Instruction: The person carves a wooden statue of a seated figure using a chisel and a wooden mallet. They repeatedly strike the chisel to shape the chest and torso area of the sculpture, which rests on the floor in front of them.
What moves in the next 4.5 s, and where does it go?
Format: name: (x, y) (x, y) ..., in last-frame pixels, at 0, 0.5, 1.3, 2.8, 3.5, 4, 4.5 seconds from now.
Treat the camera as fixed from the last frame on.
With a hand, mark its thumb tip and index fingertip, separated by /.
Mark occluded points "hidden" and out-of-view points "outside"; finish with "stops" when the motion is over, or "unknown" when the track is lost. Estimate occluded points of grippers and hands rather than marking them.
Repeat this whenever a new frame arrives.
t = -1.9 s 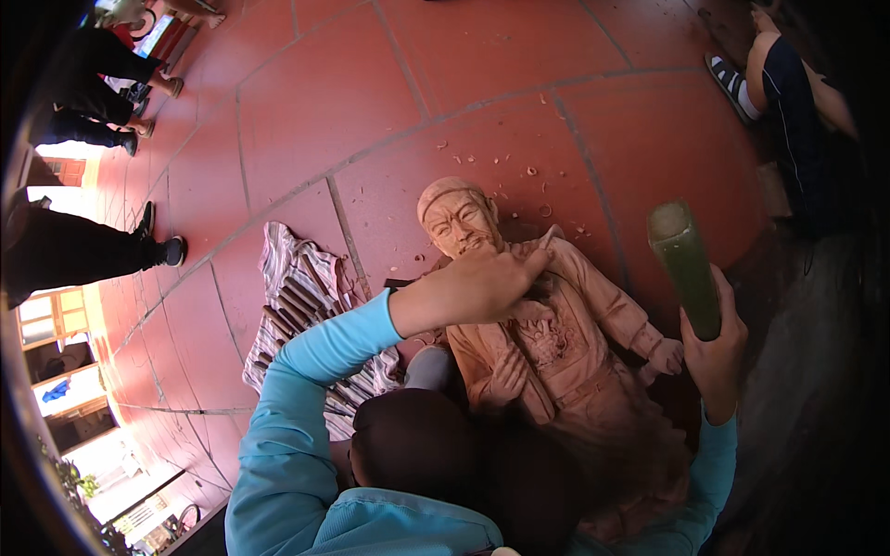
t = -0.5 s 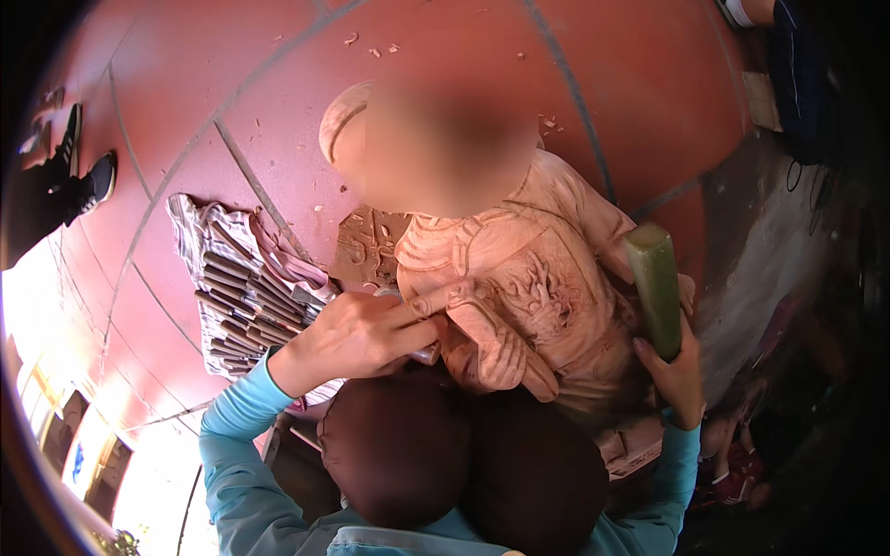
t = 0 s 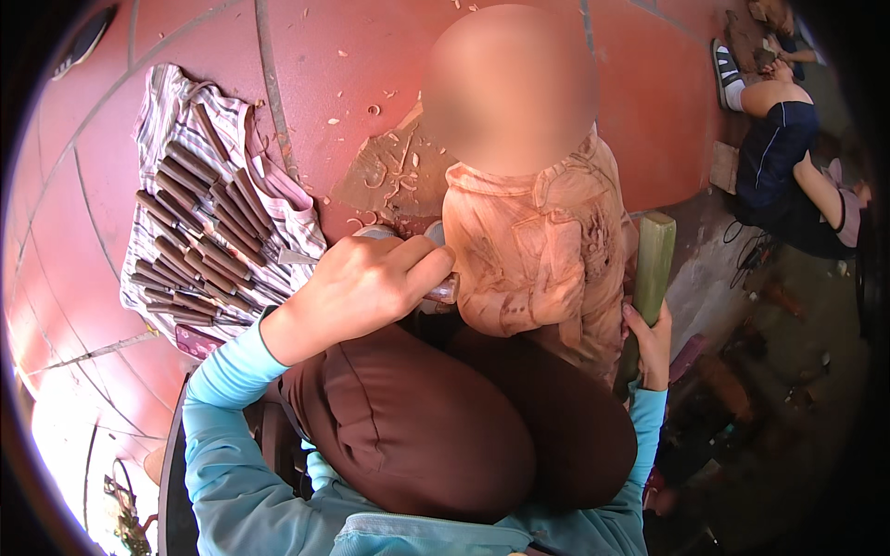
carved wooden statue: (535, 222) (550, 234) stops
wood-handled chisel: (439, 289) (500, 334) (546, 326) (541, 312) (543, 323) (547, 315) (546, 309)
green wooden mallet: (649, 282) (648, 279) (627, 401) (602, 442) (626, 477) (615, 451) (608, 429)
left hand: (424, 279)/(427, 267) (532, 374)/(554, 376) (578, 378)/(549, 370) (590, 353)/(545, 351) (596, 363)/(553, 363) (595, 360)/(555, 356) (594, 351)/(550, 351)
right hand: (625, 306)/(637, 278) (626, 299)/(638, 275) (622, 378)/(653, 374) (659, 371)/(663, 406) (665, 387)/(680, 429) (667, 375)/(674, 406) (672, 372)/(675, 402)

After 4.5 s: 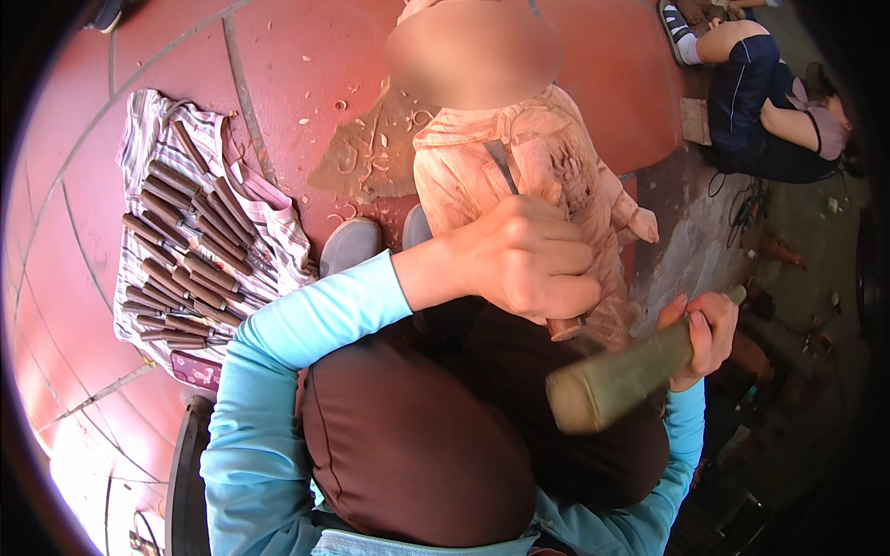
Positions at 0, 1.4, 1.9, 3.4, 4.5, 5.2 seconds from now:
wood-handled chisel: (531, 239) (516, 229) (510, 231) (403, 76) (452, 39) (440, 48)
green wooden mallet: (633, 373) (639, 338) (625, 390) (661, 342) (746, 40) (746, 50)
left hand: (595, 276)/(546, 282) (583, 265)/(540, 273) (569, 258)/(532, 266) (471, 93)/(423, 53) outside outside
right hand: (686, 298)/(699, 319) (700, 294)/(719, 320) (688, 293)/(694, 312) (694, 283)/(731, 257) (745, 104)/outside (740, 102)/outside

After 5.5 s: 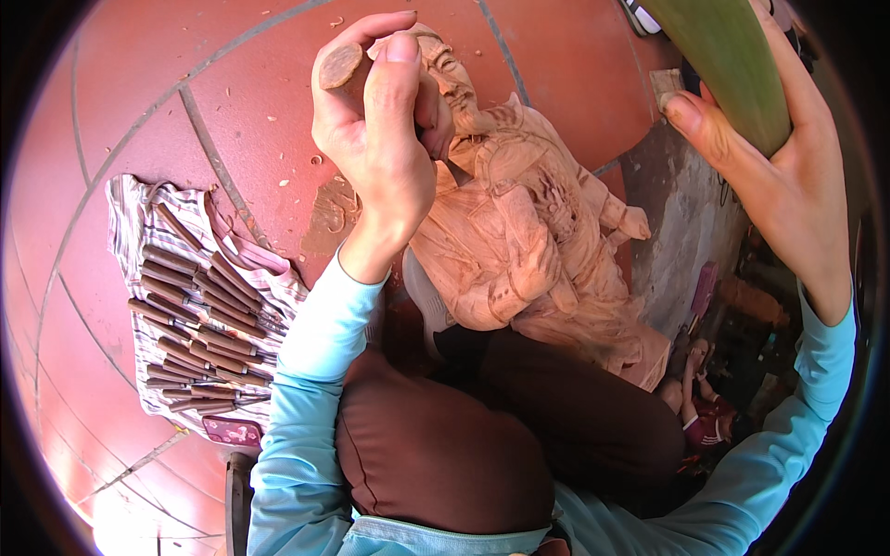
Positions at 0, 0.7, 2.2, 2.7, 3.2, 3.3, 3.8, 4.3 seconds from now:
wood-handled chisel: (400, 122) (430, 101) (506, 279) (500, 278) (507, 285) (501, 282) (505, 286) (490, 296)
green wooden mallet: (723, 67) (687, 34) (625, 398) (613, 427) (612, 418) (612, 418) (627, 415) (639, 458)
left hand: (374, 41)/(392, 19) (438, 24)/(445, 17) (561, 341)/(520, 338) (552, 327)/(512, 330) (559, 336)/(516, 339) (556, 334)/(523, 330) (575, 354)/(542, 342) (551, 334)/(510, 340)
right hand: (721, 116)/outside (727, 101)/outside (655, 337)/(679, 339) (651, 335)/(659, 372) (650, 334)/(661, 367) (650, 336)/(664, 366) (648, 333)/(683, 332) (668, 331)/(685, 372)

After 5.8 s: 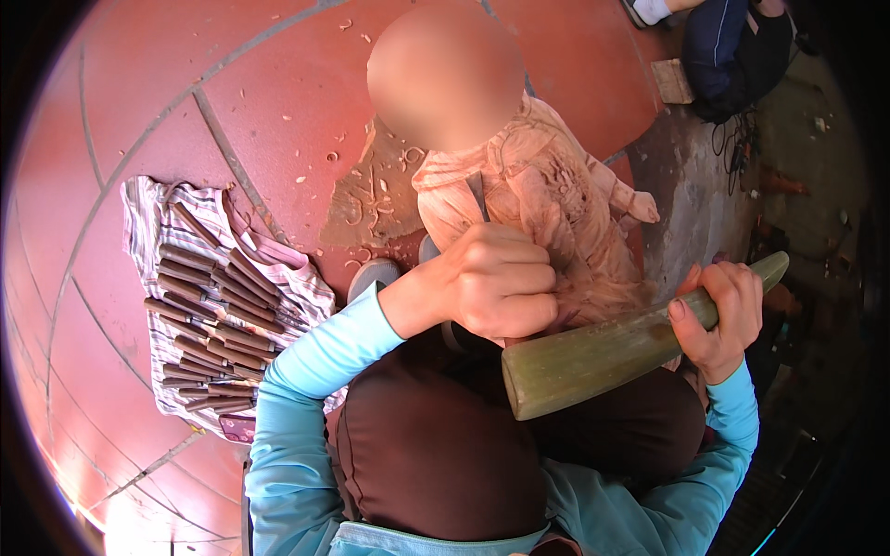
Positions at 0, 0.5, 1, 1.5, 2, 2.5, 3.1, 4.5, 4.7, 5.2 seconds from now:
wood-handled chisel: (498, 261) (499, 277) (490, 272) (476, 271) (472, 268) (481, 288) (457, 274) (435, 266) (432, 272) (536, 208)
green wooden mallet: (626, 347) (626, 395) (624, 397) (617, 366) (616, 345) (614, 387) (610, 358) (577, 350) (560, 380) (708, 148)
left hand: (550, 295)/(521, 300) (558, 310)/(527, 320) (535, 291)/(508, 311) (525, 296)/(494, 307) (521, 302)/(489, 309) (537, 330)/(503, 337) (506, 291)/(480, 305) (477, 298)/(451, 303) (469, 286)/(437, 296) (617, 227)/(598, 205)
right hand: (690, 282)/(662, 310) (682, 299)/(679, 323) (674, 306)/(678, 313) (680, 294)/(660, 310) (671, 287)/(650, 306) (671, 306)/(662, 313) (668, 306)/(657, 300) (657, 298)/(627, 290) (652, 304)/(620, 299) (656, 213)/(682, 169)

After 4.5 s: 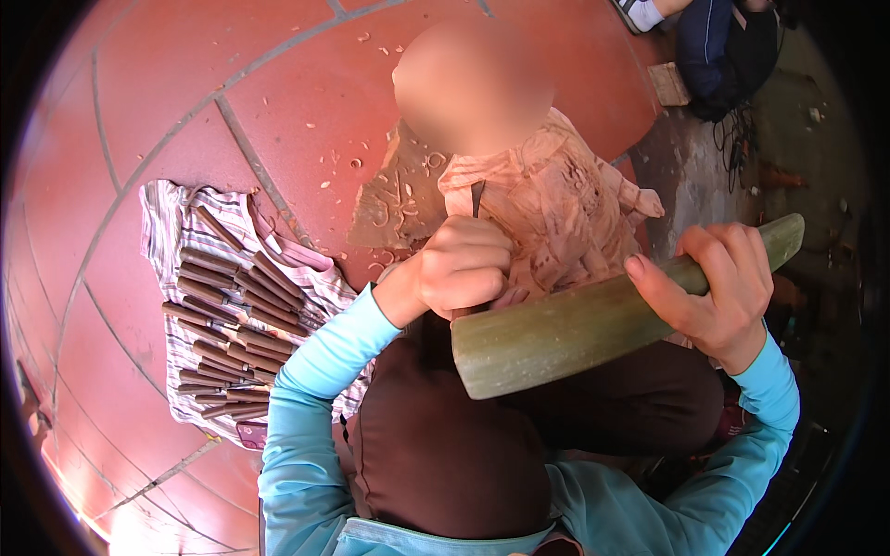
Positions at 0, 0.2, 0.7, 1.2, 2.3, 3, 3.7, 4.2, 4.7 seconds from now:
wood-handled chisel: (473, 253) (471, 258) (558, 201) (554, 151) (550, 152) (539, 153) (545, 153) stops
green wooden mallet: (605, 320) (592, 348) (703, 141) (697, 126) (691, 121) (664, 136) (674, 140) (726, 141) (711, 133)
left hand: (511, 281)/(488, 286) (505, 269)/(476, 280) (629, 215)/(612, 194) (625, 129)/(602, 116) (611, 128)/(596, 115) (611, 136)/(593, 115) (611, 136)/(594, 115) (614, 140)/(595, 118) (614, 153)/(594, 125)
right hand: (669, 272)/(645, 260) (665, 277)/(640, 267) (661, 201)/(681, 160) (664, 160)/(677, 151) (670, 180)/(683, 146) (668, 188)/(679, 147) (673, 193)/(687, 151) (678, 193)/(698, 154) (674, 196)/(689, 158)

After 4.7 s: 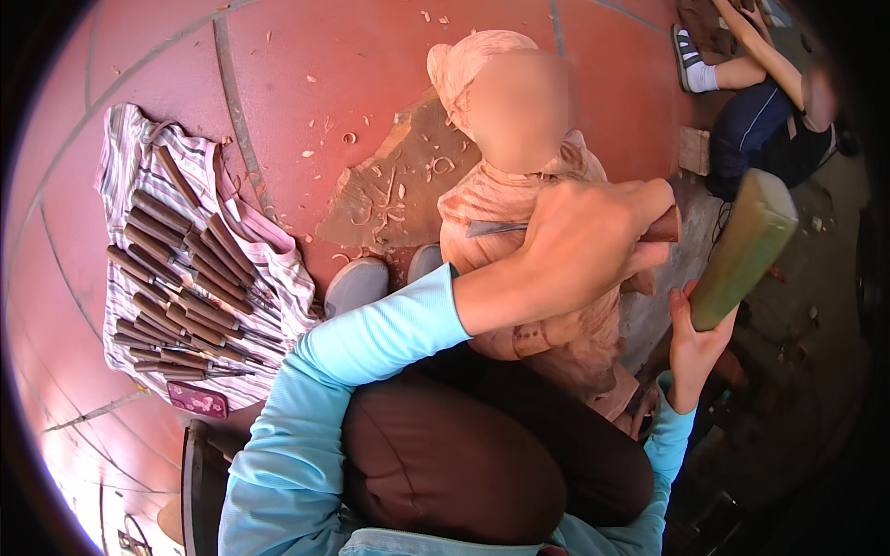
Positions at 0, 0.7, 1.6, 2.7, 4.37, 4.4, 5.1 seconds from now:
wood-handled chisel: (574, 227) (570, 230) (562, 237) (548, 216) (543, 235) (543, 234) (524, 229)
green wooden mallet: (740, 253) (713, 260) (763, 290) (728, 248) (727, 218) (748, 219) (812, 215)
left hand: (650, 252)/(646, 217) (640, 256)/(639, 218) (639, 262)/(630, 237) (623, 228)/(611, 200) (634, 260)/(615, 228) (635, 259)/(614, 229) (620, 231)/(583, 226)
right hand: (677, 295)/(708, 265) (672, 299)/(711, 268) (681, 304)/(701, 302) (678, 295)/(720, 250) (692, 272)/(733, 224) (693, 274)/(731, 234) (717, 268)/(744, 249)

